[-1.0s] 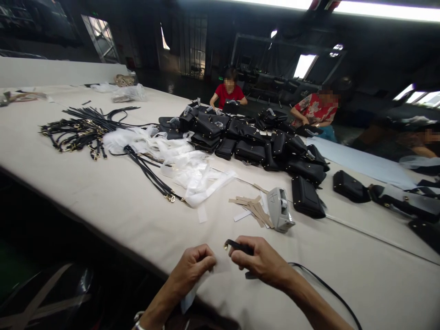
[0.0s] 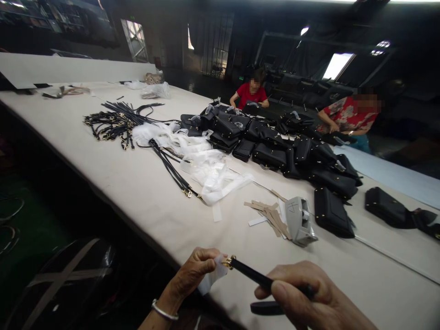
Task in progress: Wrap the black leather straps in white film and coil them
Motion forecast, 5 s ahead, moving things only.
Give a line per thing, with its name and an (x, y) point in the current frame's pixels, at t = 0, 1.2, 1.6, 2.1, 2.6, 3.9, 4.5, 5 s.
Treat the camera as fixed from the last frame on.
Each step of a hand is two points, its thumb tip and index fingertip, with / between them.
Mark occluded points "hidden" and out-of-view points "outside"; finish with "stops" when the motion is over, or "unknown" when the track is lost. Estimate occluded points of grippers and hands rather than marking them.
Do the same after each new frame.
black leather strap with gold clasps: (268, 285) (275, 304) (347, 309) (341, 306) (321, 274) (331, 267) (336, 281) (329, 274)
white film sleeve: (212, 276) (212, 283) (228, 280) (193, 263) (228, 277) (228, 285) (238, 276) (223, 282)
left hand: (217, 263)/(225, 269) (229, 278)/(232, 275) (228, 290)/(223, 276) (234, 287)/(235, 283) (228, 281)/(228, 282) (240, 286)/(238, 278) (241, 283)/(241, 278) (235, 292)/(233, 287)
right hand: (269, 280)/(258, 297) (252, 285)/(247, 282) (251, 278)/(246, 284) (250, 304)/(232, 288) (240, 287)/(239, 283) (254, 280)/(249, 283) (247, 276)/(244, 278) (235, 284)/(237, 287)

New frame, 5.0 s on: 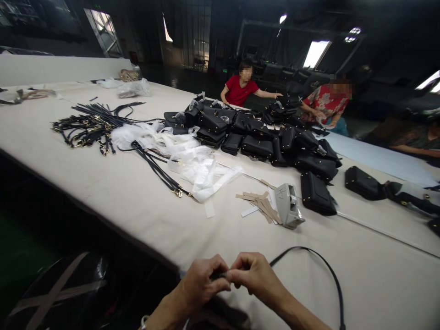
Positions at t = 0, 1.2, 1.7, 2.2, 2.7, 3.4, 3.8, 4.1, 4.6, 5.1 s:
black leather strap with gold clasps: (313, 252) (260, 273) outside outside hidden hidden hidden hidden hidden (312, 318)
white film sleeve: (217, 276) (175, 320) outside hidden hidden hidden hidden hidden hidden (312, 318)
left hand: (229, 284)/(227, 279) (177, 292)/(178, 304) outside outside unknown
right hand: (229, 276)/(231, 278) (268, 273)/(273, 280) outside (359, 253)/(375, 250) unknown

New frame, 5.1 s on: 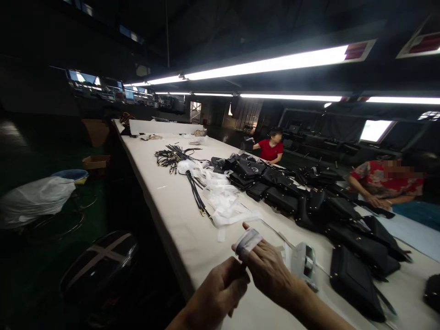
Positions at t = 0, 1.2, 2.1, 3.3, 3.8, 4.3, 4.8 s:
black leather strap with gold clasps: (247, 243) (231, 273) (227, 273) (237, 282) (249, 299) (237, 274) (232, 271)
white film sleeve: (247, 243) (229, 271) (224, 271) (237, 282) (249, 299) (237, 274) (232, 271)
left hand: (246, 279)/(244, 281) (226, 261)/(223, 270) (221, 261)/(217, 276) (229, 283)/(230, 285) (242, 279)/(235, 280) (231, 280)/(234, 274) (224, 280)/(232, 279)
right hand: (244, 255)/(234, 257) (236, 257)/(227, 290) (231, 256)/(223, 290) (232, 285)/(241, 306) (256, 271)/(248, 308) unknown

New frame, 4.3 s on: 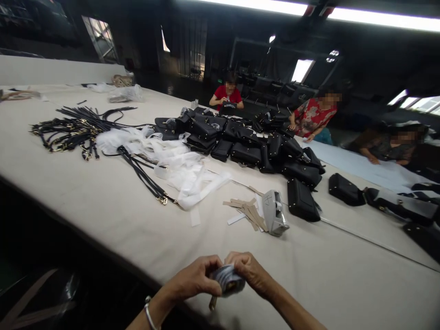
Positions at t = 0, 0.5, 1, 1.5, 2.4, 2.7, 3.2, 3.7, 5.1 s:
black leather strap with gold clasps: (228, 280) (216, 253) (217, 252) (220, 252) (218, 243) (224, 240) (236, 249) (245, 257) (257, 264)
white film sleeve: (228, 280) (216, 253) (217, 252) (220, 252) (218, 243) (224, 240) (236, 249) (245, 257) (257, 264)
brown and white paper strip: hidden hidden hidden hidden (239, 211) (237, 249) (235, 259) (236, 262) (254, 265)
left hand: (225, 297)/(224, 280) (211, 268)/(218, 260) (216, 271)/(221, 257) (218, 262)/(220, 265) (216, 257)/(218, 255) (222, 242)/(222, 246) (238, 258)/(232, 255) (247, 269)/(239, 264) (249, 272)/(252, 260)

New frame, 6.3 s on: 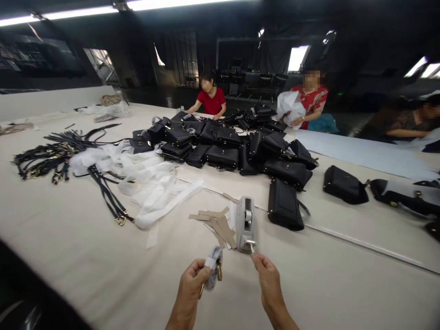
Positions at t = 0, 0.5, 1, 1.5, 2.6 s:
black leather strap with gold clasps: (214, 267) (219, 260) (211, 274) (205, 329) outside
white film sleeve: (214, 267) (219, 260) (211, 274) (205, 329) outside
brown and white paper strip: (211, 263) (219, 265) (211, 276) (205, 316) outside
piece of clear tape: (252, 249) (233, 279) (223, 287) (207, 312) hidden
left hand: (212, 266)/(212, 270) (219, 272)/(216, 273) (211, 286)/(208, 288) (211, 318)/(206, 319) outside
right hand: (253, 252)/(251, 257) (235, 275)/(236, 281) (223, 290)/(227, 296) (208, 326)/(204, 319) outside

